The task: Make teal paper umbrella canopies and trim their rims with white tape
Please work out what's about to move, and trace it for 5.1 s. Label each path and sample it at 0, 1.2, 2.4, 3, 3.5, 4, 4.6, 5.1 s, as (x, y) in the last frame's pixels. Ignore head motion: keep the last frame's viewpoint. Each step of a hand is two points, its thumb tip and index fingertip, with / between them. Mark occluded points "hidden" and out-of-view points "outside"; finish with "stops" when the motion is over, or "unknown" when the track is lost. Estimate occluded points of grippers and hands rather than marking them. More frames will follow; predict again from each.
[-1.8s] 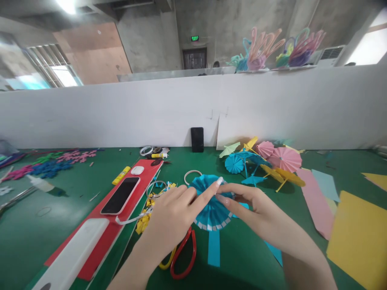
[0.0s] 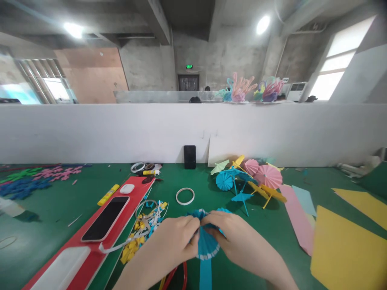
teal pleated paper canopy with white rim: (204, 234) (211, 239) (207, 240) (204, 245) (202, 245) (201, 238) (203, 233) (201, 231)
left hand: (190, 231)/(193, 240) (199, 222)/(205, 229) (195, 222)/(197, 231) (195, 223)/(197, 231) (195, 221)/(198, 228) (195, 217)/(196, 225) (195, 214)/(197, 219) (192, 207)/(191, 206)
right hand: (213, 226)/(200, 235) (213, 212)/(209, 206) (210, 220)/(197, 222) (208, 220)/(201, 231) (207, 220)/(201, 233) (206, 216)/(198, 226) (205, 214)/(198, 224) (208, 215)/(195, 214)

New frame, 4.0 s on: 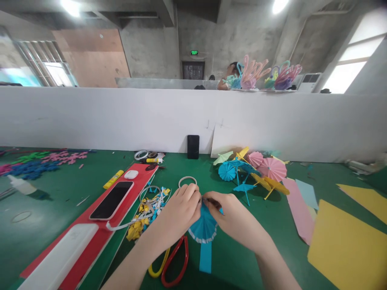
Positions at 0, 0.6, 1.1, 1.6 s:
left hand: (197, 202)/(199, 210) (198, 199)/(199, 204) (196, 192)/(194, 192) (201, 193)/(200, 200)
right hand: (209, 201)/(201, 211) (208, 199)/(200, 208) (211, 200)/(198, 200) (210, 201)/(203, 210)

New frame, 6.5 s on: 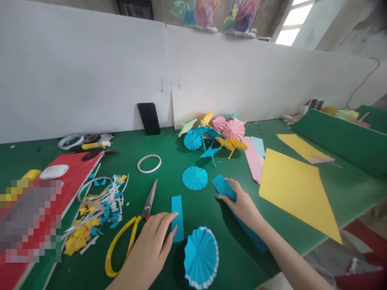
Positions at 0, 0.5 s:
left hand: (172, 228)/(180, 214) (153, 218)/(158, 209)
right hand: (222, 192)/(225, 180) (207, 192)/(202, 181)

